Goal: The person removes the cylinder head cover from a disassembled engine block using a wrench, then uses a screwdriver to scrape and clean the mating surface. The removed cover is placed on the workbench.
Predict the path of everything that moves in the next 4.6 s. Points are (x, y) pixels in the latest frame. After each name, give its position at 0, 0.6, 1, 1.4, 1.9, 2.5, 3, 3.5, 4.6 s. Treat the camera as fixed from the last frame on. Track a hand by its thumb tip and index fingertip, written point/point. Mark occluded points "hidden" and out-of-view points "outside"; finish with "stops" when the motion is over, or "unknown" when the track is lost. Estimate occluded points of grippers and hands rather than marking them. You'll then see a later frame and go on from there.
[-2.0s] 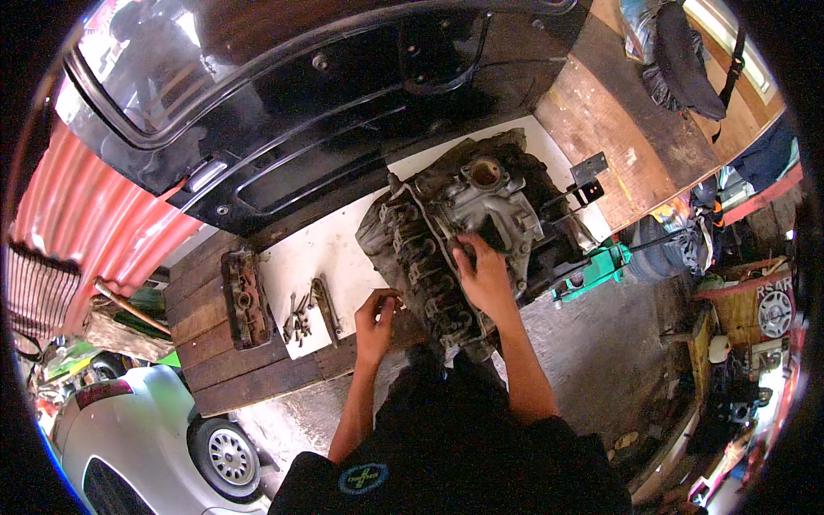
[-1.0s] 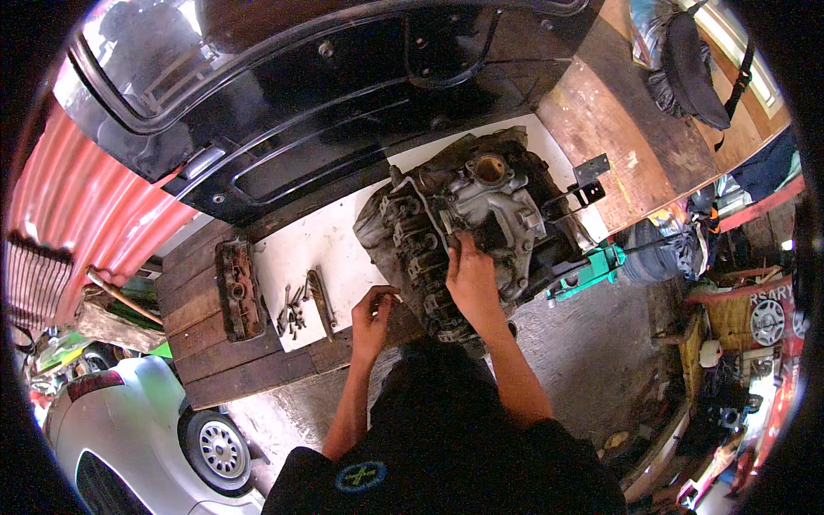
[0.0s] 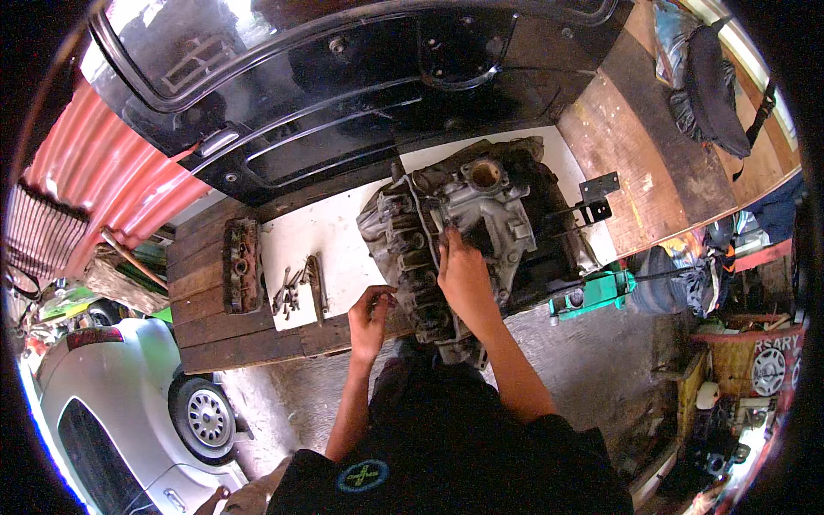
small screwdriver-like scraping tool: (443, 225) (447, 241) (449, 239) (486, 231) (467, 245) (467, 254) (472, 265) (468, 253) (448, 232)
left hand: (386, 295)/(394, 292) (383, 282)/(391, 279) (381, 273)/(388, 271) (366, 276)/(374, 274) (376, 271)/(384, 271) (375, 275)/(383, 273) (382, 281)/(390, 279) (386, 287)/(394, 285) (364, 290)/(373, 288)
right hand: (445, 252)/(450, 240) (455, 262)/(459, 251) (458, 258)/(465, 247) (480, 250)/(489, 240) (472, 265)/(477, 253) (470, 271)/(477, 263) (471, 282)/(482, 268) (470, 275)/(476, 261) (452, 249)/(458, 238)

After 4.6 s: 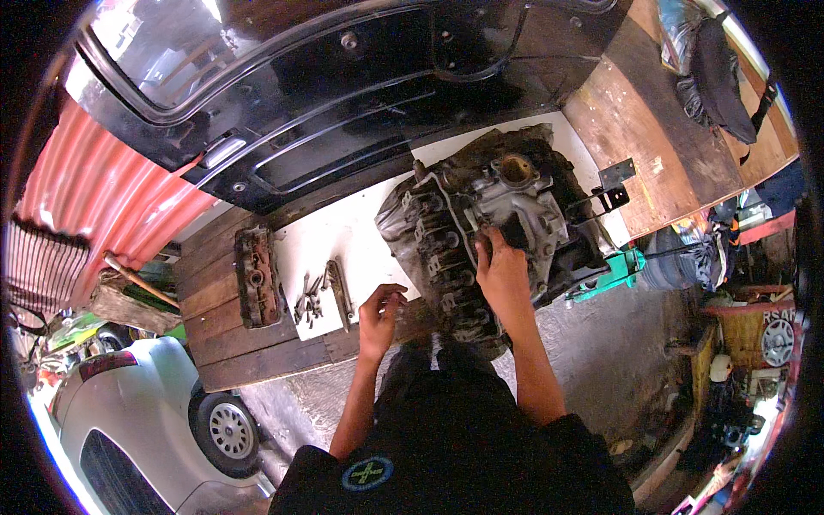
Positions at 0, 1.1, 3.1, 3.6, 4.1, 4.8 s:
small screwdriver-like scraping tool: (476, 228) (481, 253) (506, 254) (495, 248) stops
left hand: (395, 294)/(403, 291) (408, 295)/(416, 292) (396, 302)/(403, 300) (410, 287)/(417, 285) (406, 295)/(414, 293) (420, 292)/(426, 292)
right hand: (482, 245)/(486, 233) (490, 271)/(493, 257) (519, 277)/(512, 263) (515, 268)/(510, 255) (499, 272)/(507, 267) (500, 272)/(506, 263)

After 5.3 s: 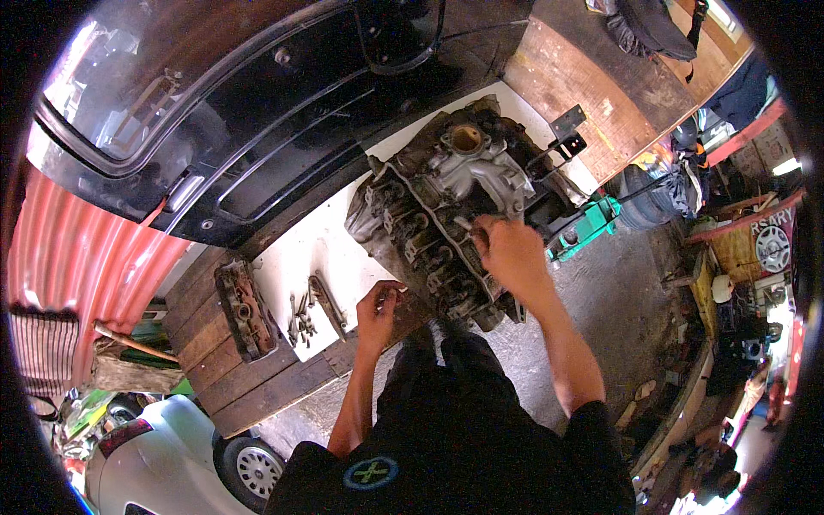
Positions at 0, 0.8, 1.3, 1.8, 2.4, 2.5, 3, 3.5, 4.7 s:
small screwdriver-like scraping tool: (467, 227) (461, 239) (463, 236) (464, 233) (466, 238) (470, 224) (468, 247) (465, 230) (472, 221)
left hand: (395, 289)/(402, 287) (391, 273)/(398, 270) (398, 239)/(405, 240) (390, 225)/(397, 227) (395, 219)/(402, 223) (397, 220)/(405, 224) (385, 216)/(398, 230) (395, 223)/(394, 233) (399, 222)/(402, 226)
right hand: (483, 236)/(488, 228) (470, 257)/(474, 259) (463, 254)/(464, 236) (448, 258)/(457, 247) (455, 265)/(464, 251) (461, 253)/(468, 242) (463, 271)/(473, 254) (460, 261)/(466, 240) (458, 251)/(477, 227)

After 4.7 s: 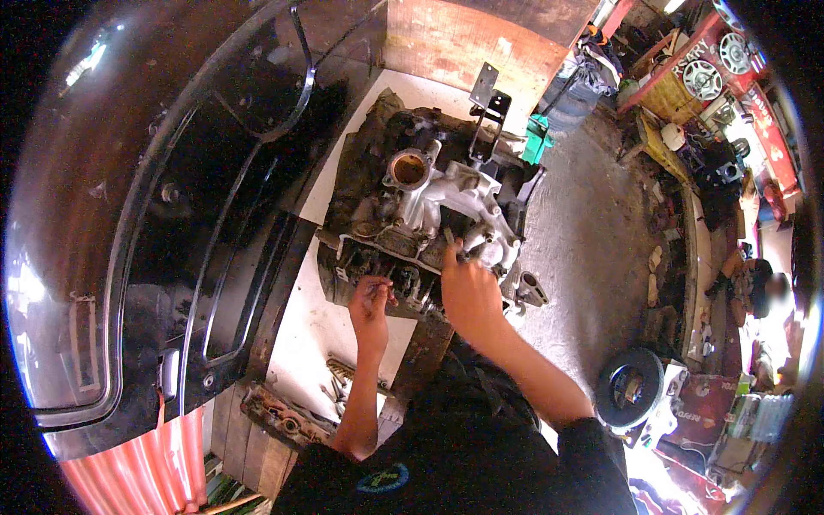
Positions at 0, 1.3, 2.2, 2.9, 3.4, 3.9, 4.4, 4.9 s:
small screwdriver-like scraping tool: (451, 241) (449, 216) (454, 246) (461, 282) (470, 279) (465, 274) (453, 254) (449, 218)
left hand: (384, 283)/(388, 284) (396, 288)/(398, 286) (399, 293)/(398, 289) (399, 292)/(399, 286) (403, 296)/(405, 292) (398, 299)/(400, 296) stops
right hand: (455, 276)/(459, 244) (455, 252)/(460, 222) (462, 291)/(463, 258) (479, 319)/(473, 277) (492, 296)/(480, 273) (489, 299)/(480, 279) (461, 289)/(463, 273) (452, 251)/(456, 233)

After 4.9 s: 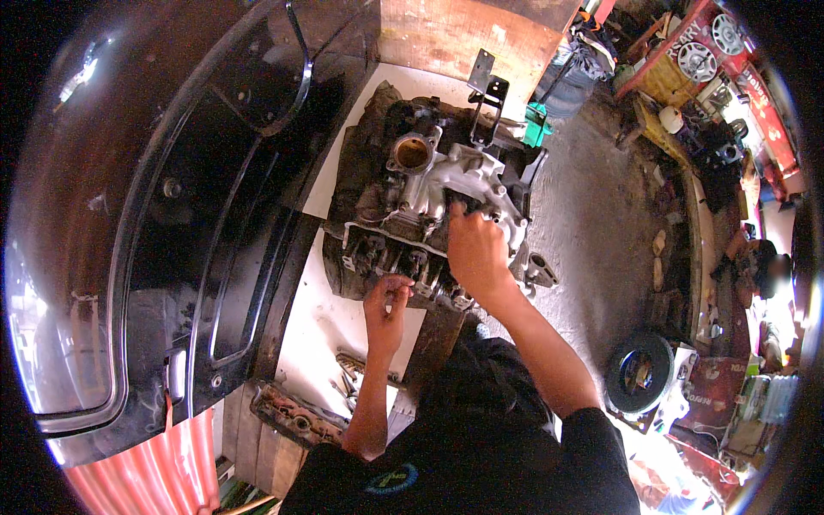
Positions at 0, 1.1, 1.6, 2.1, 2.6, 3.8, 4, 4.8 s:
small screwdriver-like scraping tool: (455, 202) (456, 222) (456, 203) (475, 270) (493, 271) (506, 274) (502, 271) (492, 269)
left hand: (404, 286)/(407, 285) (393, 273)/(398, 274) (402, 274)/(407, 275) (405, 285)/(409, 284) (417, 295)/(421, 294) (420, 301)/(424, 301) (424, 301)/(428, 301) (429, 305)/(434, 305)
right hand: (459, 235)/(462, 217) (470, 252)/(465, 224) (466, 233)/(463, 213) (491, 295)/(487, 275) (512, 293)/(508, 278) (522, 292)/(521, 276) (516, 287)/(515, 274) (508, 287)/(506, 273)

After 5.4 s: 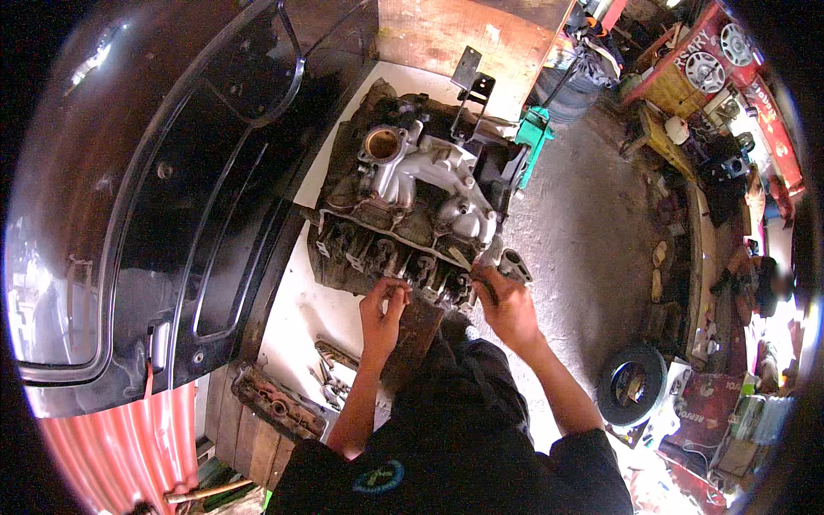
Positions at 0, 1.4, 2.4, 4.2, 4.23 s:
small screwdriver-like scraping tool: (465, 264) (458, 263) (446, 234) (466, 258) (465, 255)
right hand: (478, 287)/(477, 269) (469, 291)/(472, 274) (464, 261)/(465, 241) (471, 279)/(475, 257) (470, 278)/(475, 256)

